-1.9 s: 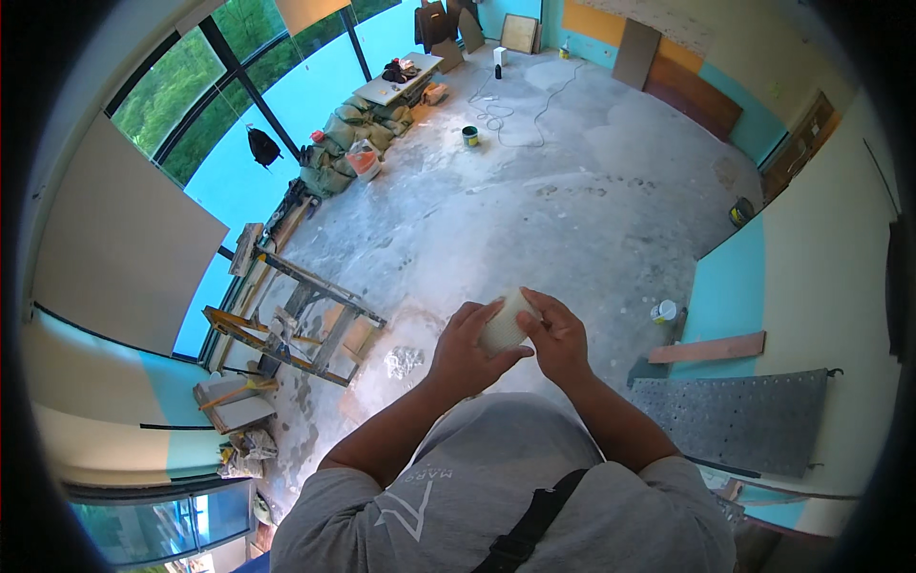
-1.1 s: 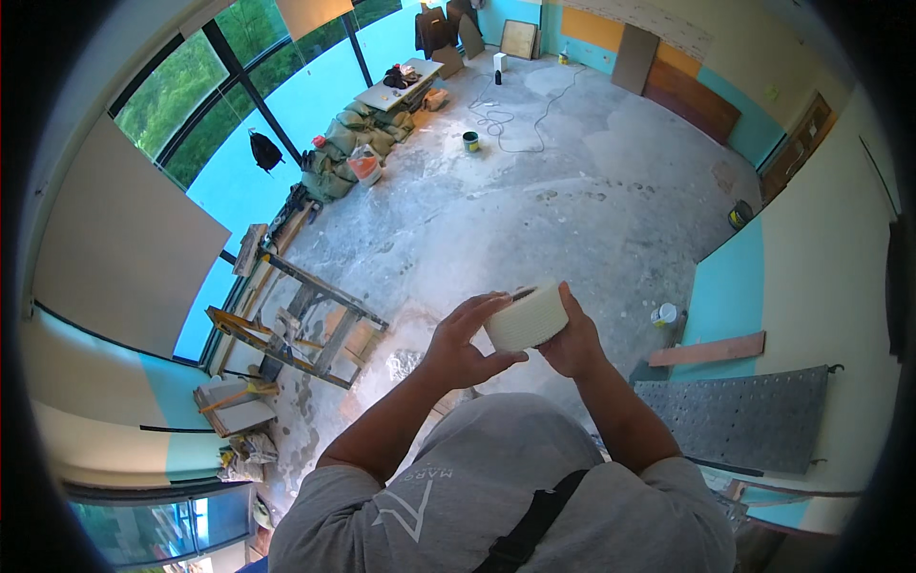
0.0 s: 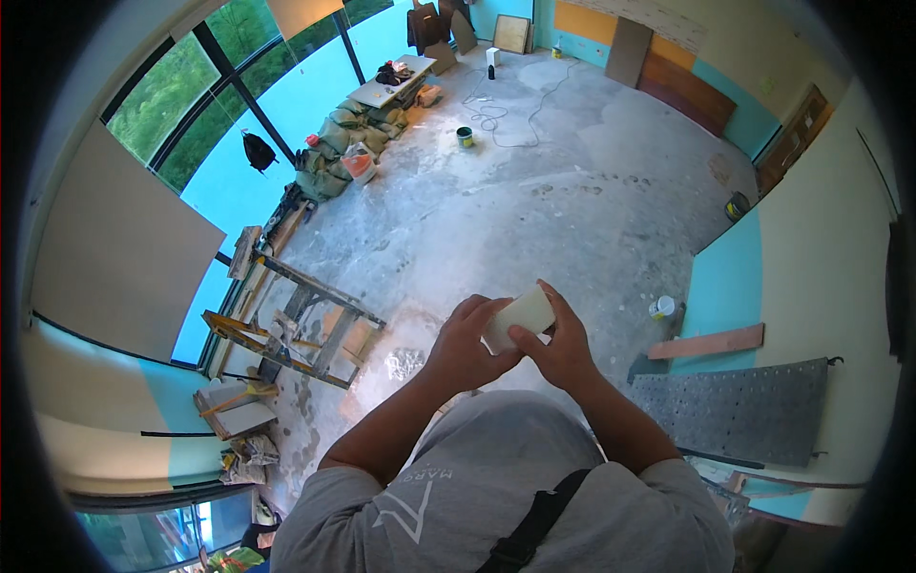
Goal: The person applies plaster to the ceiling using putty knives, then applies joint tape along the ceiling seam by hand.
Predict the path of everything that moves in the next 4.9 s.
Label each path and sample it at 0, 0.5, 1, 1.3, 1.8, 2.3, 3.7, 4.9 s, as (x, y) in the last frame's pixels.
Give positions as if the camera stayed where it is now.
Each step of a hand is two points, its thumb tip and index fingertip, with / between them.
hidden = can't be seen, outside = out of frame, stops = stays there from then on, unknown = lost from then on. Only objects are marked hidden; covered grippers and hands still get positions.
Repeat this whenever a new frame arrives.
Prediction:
roll of white mesh joint tape: (520, 318) (519, 324) (519, 306) (399, 55) hidden hidden hidden (536, 329)
left hand: (523, 349)/(511, 301) (520, 356)/(513, 304) (516, 357)/(524, 275) (445, 182)/(457, 33) unknown
right hand: (516, 330)/(544, 285) (529, 324)/(540, 293) (547, 258)/(550, 258) outside unknown

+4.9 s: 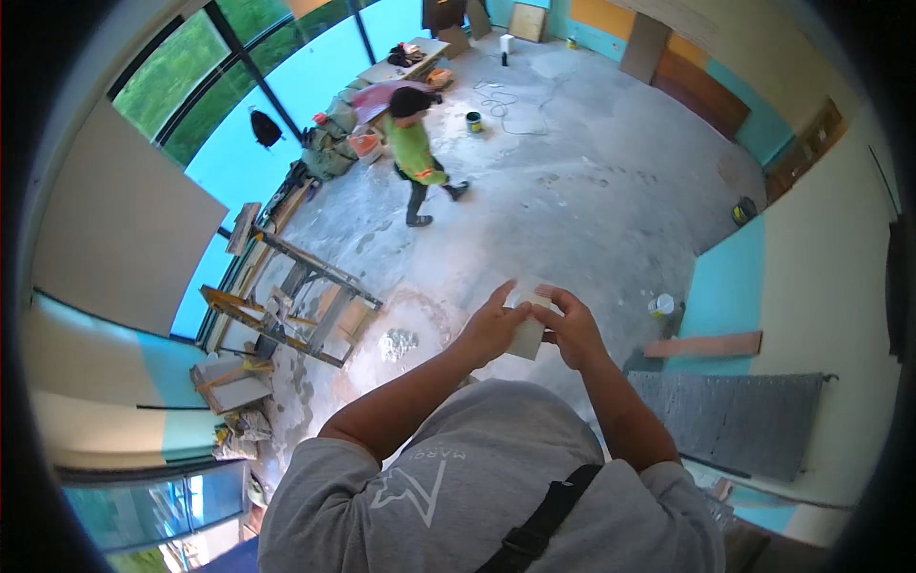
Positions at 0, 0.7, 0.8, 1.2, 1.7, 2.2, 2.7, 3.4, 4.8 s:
roll of white mesh joint tape: (527, 321) (483, 336) (473, 333) (454, 329) (454, 334) (473, 278) (496, 286) (506, 304) (470, 321)
wide putty knife with wooden grip: (243, 228) (243, 228) (243, 228) (243, 228) (250, 223) (259, 235) (429, 267) (453, 289) (254, 233)
left hand: (527, 308)/(518, 288) (363, 272)/(344, 265) (320, 265)/(303, 262) (262, 252)/(252, 239) (259, 239)/(254, 232) (268, 245)/(261, 249) (428, 288)/(428, 276) (444, 301)/(448, 292) (257, 241)/(260, 245)
right hand: (538, 307)/(541, 290) (498, 322)/(495, 311) (487, 321)/(486, 310) (462, 316)/(465, 307) (459, 323)/(464, 316) (476, 282)/(487, 259) (499, 296)/(508, 264) (515, 313)/(525, 268) (487, 308)/(501, 292)

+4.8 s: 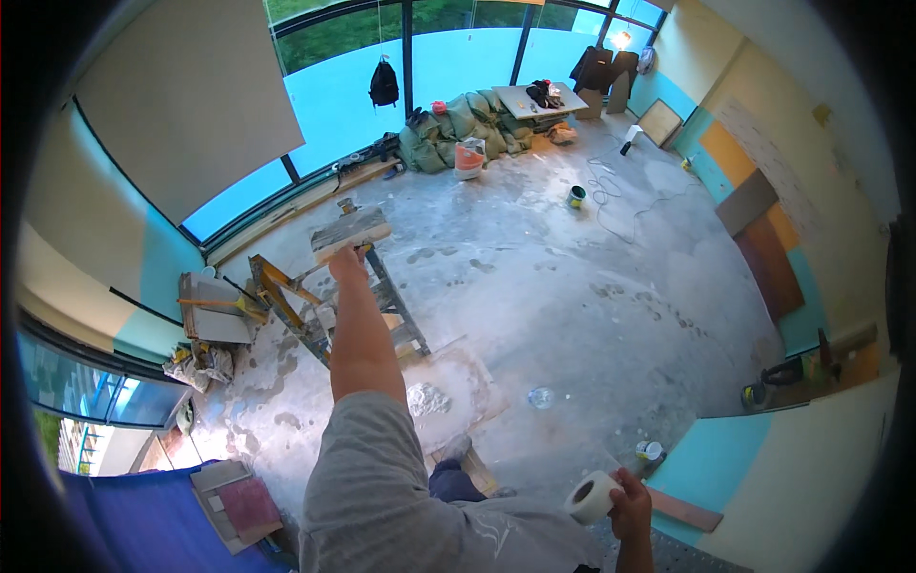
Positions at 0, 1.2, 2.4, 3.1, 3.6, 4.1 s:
roll of white mesh joint tape: (593, 497) (617, 461) (454, 388) (254, 278) (250, 285) (250, 285)
left hand: (345, 239)/(345, 244) (593, 486)/(618, 443) (451, 408)/(457, 382) (270, 287)/(260, 269) (333, 265)/(317, 242) (711, 427)/(727, 399)
right hand: (613, 492)/(619, 472) (629, 455)/(638, 428) (576, 425)/(579, 413) (650, 465)/(649, 455) (671, 443)/(667, 426) (794, 466)/(796, 461)

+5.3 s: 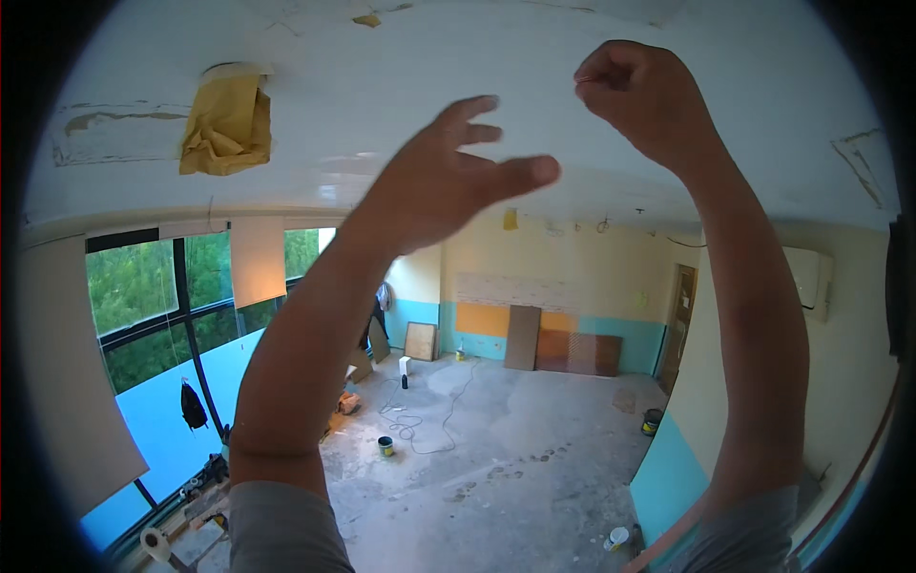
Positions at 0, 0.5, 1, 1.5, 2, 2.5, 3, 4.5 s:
strip of white mesh joint tape: (580, 229) (536, 101) (490, 3) outside outside outside outside outside
left hand: (523, 162)/(482, 116) (438, 146)/(429, 129) (310, 24)/(299, 23) (313, 13)/(287, 14) (313, 8)/(270, 14) (312, 6)/(270, 13) (316, 2)/(268, 11) (359, 17)/outside
right hand: (596, 86)/(599, 82) (651, 33)/(659, 33) (673, 6)/(685, 8) (674, 9)/(689, 13) (668, 4)/(683, 10) (664, 0)/(682, 10) (669, 1)/(692, 14) (591, 9)/outside

